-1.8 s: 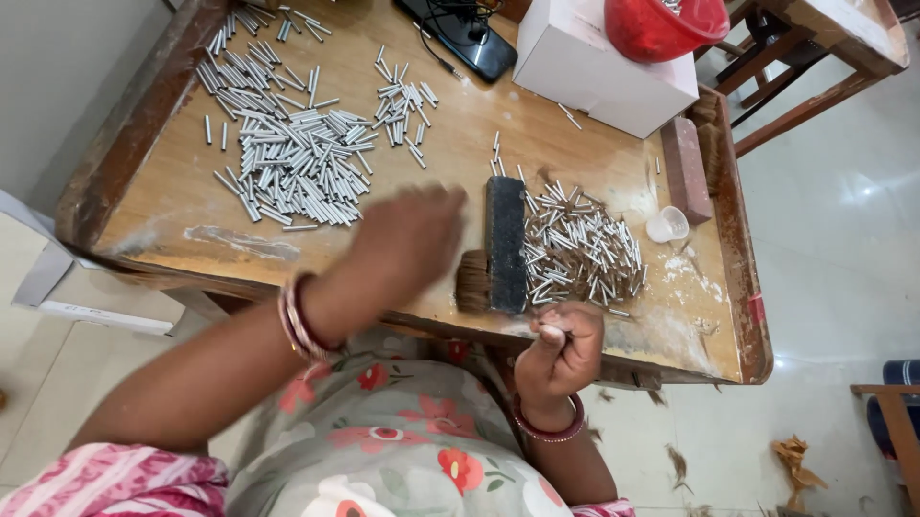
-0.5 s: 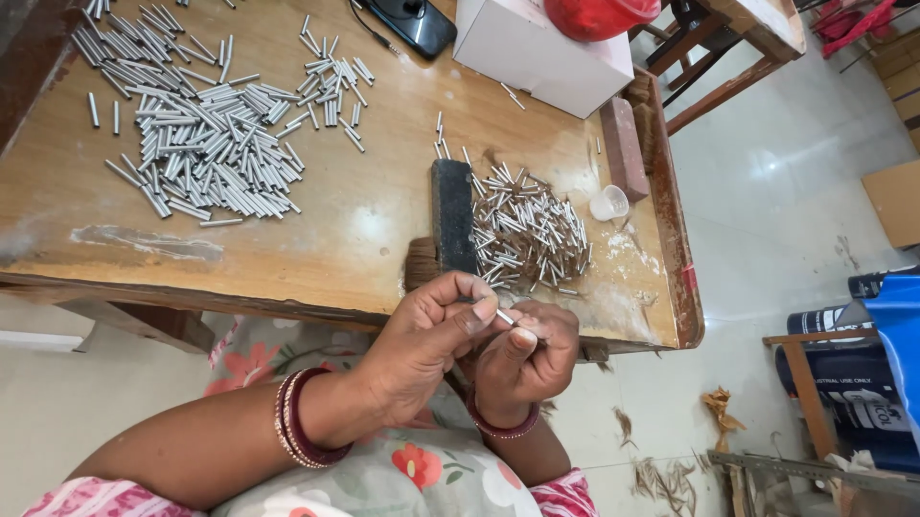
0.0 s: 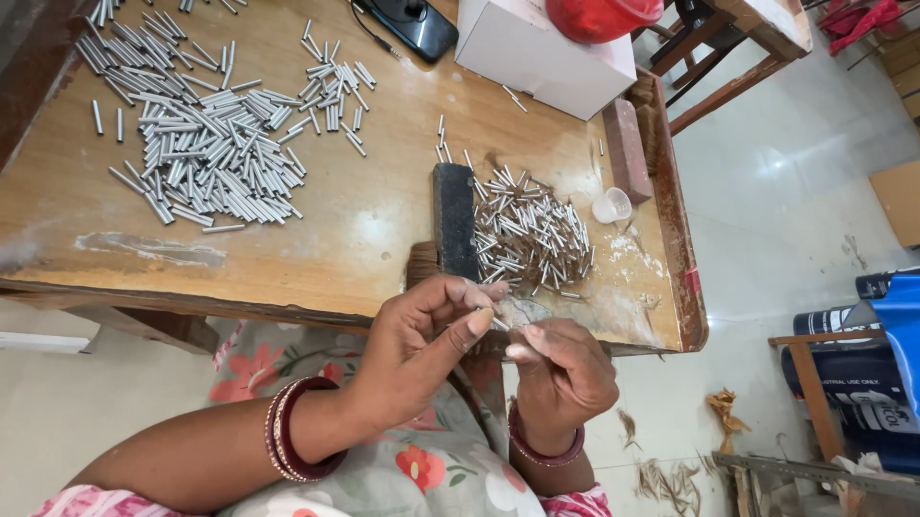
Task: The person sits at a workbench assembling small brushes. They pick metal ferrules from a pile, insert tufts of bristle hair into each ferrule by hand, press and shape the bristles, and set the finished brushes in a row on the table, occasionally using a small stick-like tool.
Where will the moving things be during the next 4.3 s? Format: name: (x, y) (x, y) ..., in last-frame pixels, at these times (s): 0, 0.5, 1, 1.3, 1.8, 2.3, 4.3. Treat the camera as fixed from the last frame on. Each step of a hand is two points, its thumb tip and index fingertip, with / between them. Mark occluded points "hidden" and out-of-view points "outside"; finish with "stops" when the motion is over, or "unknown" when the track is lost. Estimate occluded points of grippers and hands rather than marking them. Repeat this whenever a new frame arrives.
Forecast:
dark flat rectangular weight: (454, 223) (454, 223) (454, 223) (470, 237) (437, 217) stops
pile of bristle-filled ferrules: (529, 233) (529, 233) (529, 233) (529, 233) (513, 225) (506, 218) (506, 218)
left hand: (481, 318)/(485, 314) (485, 329)/(489, 331) (470, 260)/(459, 202) (486, 321)/(504, 201) (445, 296)/(458, 180) (418, 296)/(419, 215) (520, 365)/(552, 334)
right hand: (503, 338)/(530, 327) (503, 333)/(515, 333) (567, 271)/(582, 255) (624, 262)/(624, 245) (532, 232)/(546, 195) (661, 186)/(667, 172) outside

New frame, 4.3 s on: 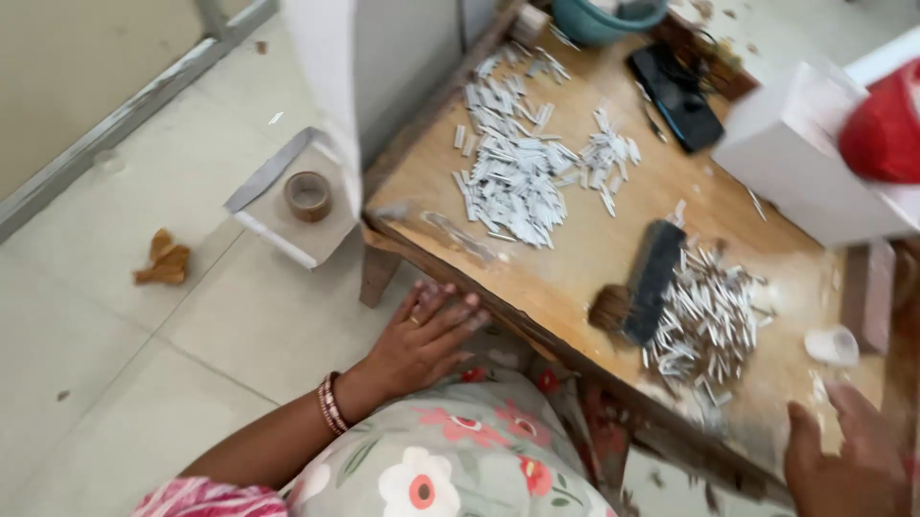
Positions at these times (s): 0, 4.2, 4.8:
small clear plastic packet: hidden (613, 364) (437, 407)
left hand: (464, 353)/(483, 314) (278, 457)/(281, 442) (433, 419)/(432, 398)
right hand: (820, 418)/(882, 409) (614, 376)/(617, 367) (445, 435)/(448, 413)

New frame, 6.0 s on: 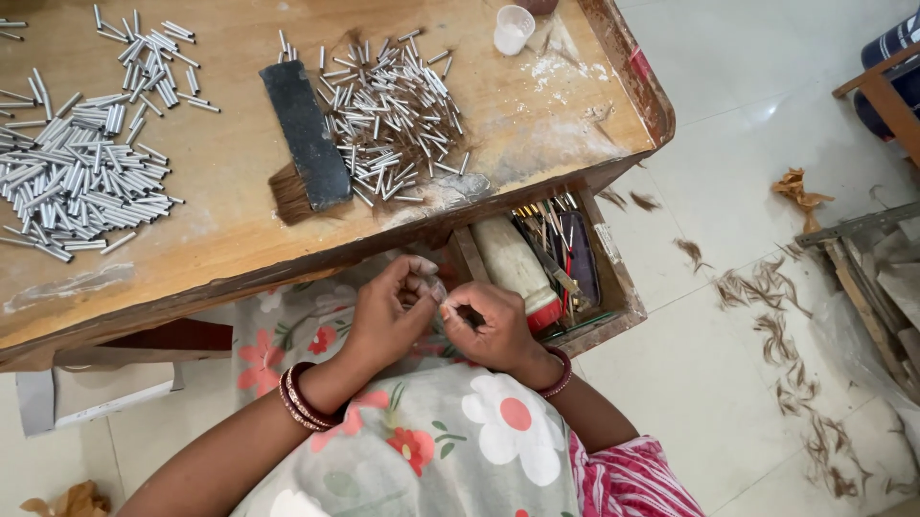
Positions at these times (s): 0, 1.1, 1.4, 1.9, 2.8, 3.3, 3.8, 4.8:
small clear plastic packet: (437, 292) (454, 295) (444, 287) (432, 285) (464, 271) (536, 231) (613, 248) (604, 251)
small yellow pellets: hidden (459, 294) (446, 291) (422, 288) (403, 296) hidden hidden hidden
white bottle with red cap: (516, 270) (516, 270) (516, 270) (516, 270) (516, 270) (516, 270) (516, 270) (478, 258)
left hand: (435, 297)/(429, 275) (430, 293)/(443, 283) (395, 272)/(428, 267) (400, 271)/(428, 274) (389, 264)/(426, 271) (382, 353)/(563, 364) (472, 312)/(487, 293) (510, 328)/(540, 311)
right hand: (444, 309)/(452, 304) (473, 293)/(467, 275) (464, 289)/(460, 273) (444, 290)/(444, 278) (475, 275)/(467, 271) (545, 249)/(540, 243) (619, 254)/(626, 244) (609, 255)/(622, 229)

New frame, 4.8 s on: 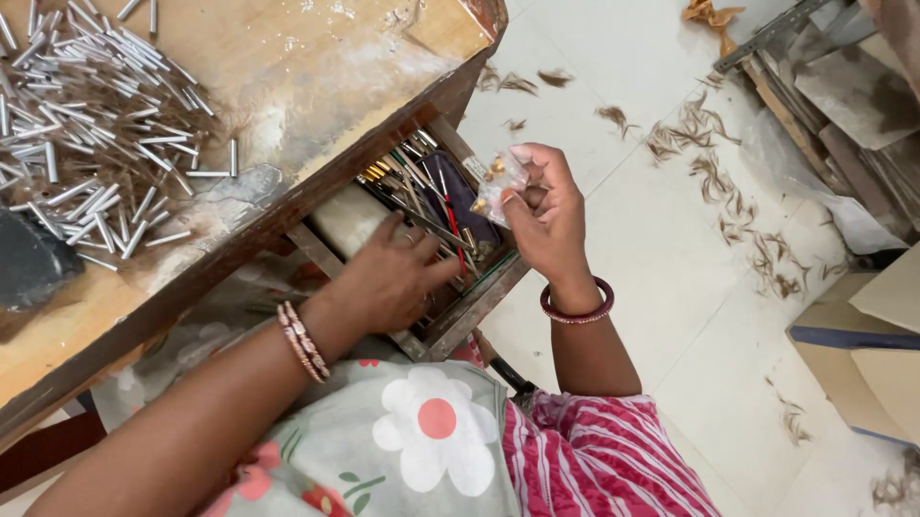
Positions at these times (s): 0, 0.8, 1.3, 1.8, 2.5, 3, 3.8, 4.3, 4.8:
wooden drawer: (417, 237) (417, 237) (417, 237) (417, 237) (417, 237) (427, 225) (393, 195) hidden hidden
white bottle with red cap: (367, 230) (381, 225) (375, 223) (378, 223) (381, 228) (388, 239) (360, 189) hidden hidden
thin green stick tool: (483, 279) (483, 279) (483, 279) (460, 282) (533, 228) (535, 218) (584, 160) (487, 144) outside
left hand: (424, 297)/(451, 270) (414, 289)/(442, 256) (412, 287)/(434, 261) (415, 287)/(433, 265) (416, 298)/(434, 272) (462, 361)/(471, 348) (393, 269)/(400, 253) (322, 276)/(323, 253) outside
right hand: (505, 190)/(511, 156) (451, 258)/(446, 244) (495, 250)/(491, 245) (501, 272)/(504, 265) (608, 226)/(594, 217) (587, 226)/(563, 226) (577, 212)/(562, 200) (475, 205)/(472, 181) (287, 27)/outside

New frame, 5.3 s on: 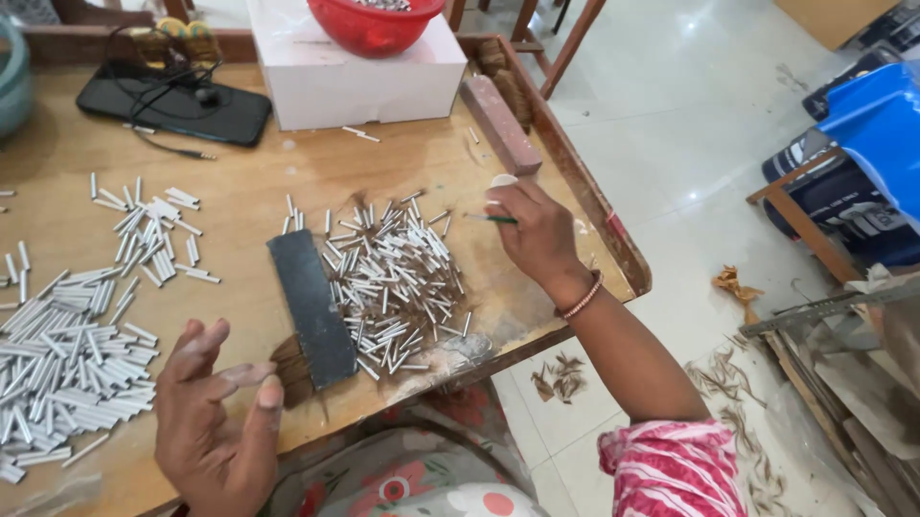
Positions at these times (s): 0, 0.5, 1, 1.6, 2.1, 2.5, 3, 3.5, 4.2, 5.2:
thin green stick tool: (500, 218) (457, 229) (511, 459) (499, 435) outside (470, 444) (410, 442) (404, 441) (481, 478) (533, 332)
metal ferrule with bristle tuft: hidden (446, 250) (435, 408) (391, 377) (410, 411) (398, 396) (393, 401) (392, 400) (412, 440) (496, 285)
left hand: (272, 384)/(256, 368) (248, 397)/(232, 380) (424, 402)/(434, 401) (391, 393)/(398, 389) (402, 412)/(420, 403) (384, 408)/(394, 408) (356, 404)/(365, 395) (368, 400)/(373, 402) (385, 442)/(396, 436) (394, 381)/(356, 318)
right hand: (501, 205)/(504, 184) (449, 242)/(456, 237) (437, 425)/(449, 416) (453, 426)/(456, 366) (430, 418)/(423, 423) (431, 434)/(449, 366) (440, 423)/(439, 410) (431, 422)/(428, 415) (434, 451)/(437, 425) (502, 305)/(507, 302)

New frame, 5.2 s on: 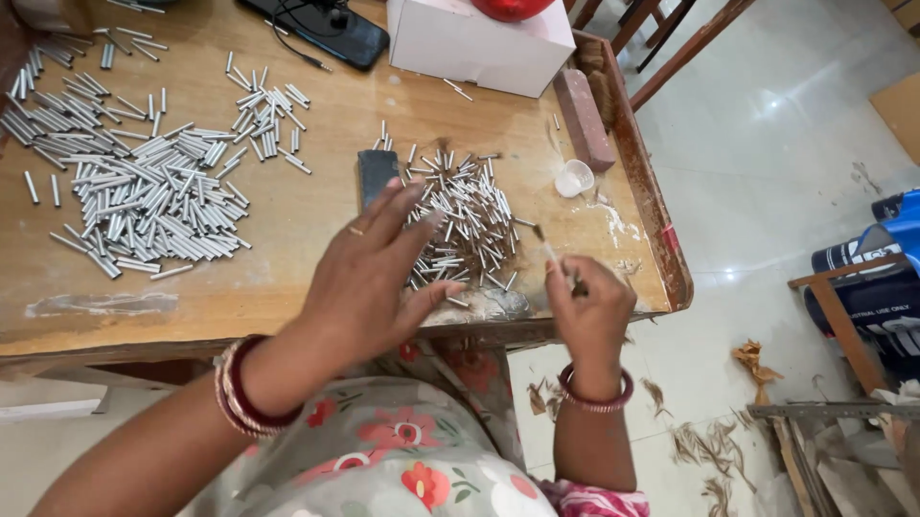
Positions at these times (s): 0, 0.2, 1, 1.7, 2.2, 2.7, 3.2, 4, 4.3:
dark flat rectangular weight: (378, 194) (382, 223) (347, 217) stops
pile of bristle-filled ferrules: (460, 223) (460, 223) (425, 213) (408, 208) (409, 197) (406, 206) stops
thin green stick tool: (578, 286) (562, 231) (518, 214) (550, 223) (552, 220) (570, 262) hidden hidden hidden
metal ferrule with bristle tuft: (548, 248) (536, 221) hidden hidden hidden (543, 224) stops
metal ferrule with bristle tuft: hidden hidden hidden hidden hidden (517, 252) (424, 281) (442, 302) (448, 307)
left hand: (451, 283)/(436, 217) (423, 286)/(412, 184) (455, 300)/(457, 233) (478, 266)/(464, 213) (505, 205)/(495, 161) (487, 266)/(496, 240) (421, 284)/(425, 285) (420, 287)/(418, 294) (426, 298)/(423, 305)
right hand: (549, 265)/(554, 265) (546, 233)/(557, 227) (512, 220)/(522, 217) (552, 229)/(559, 226) (549, 234)/(562, 228) (527, 262)/(533, 260) (479, 327)/(487, 283) (459, 314)/(468, 308) (457, 317)/(465, 307)

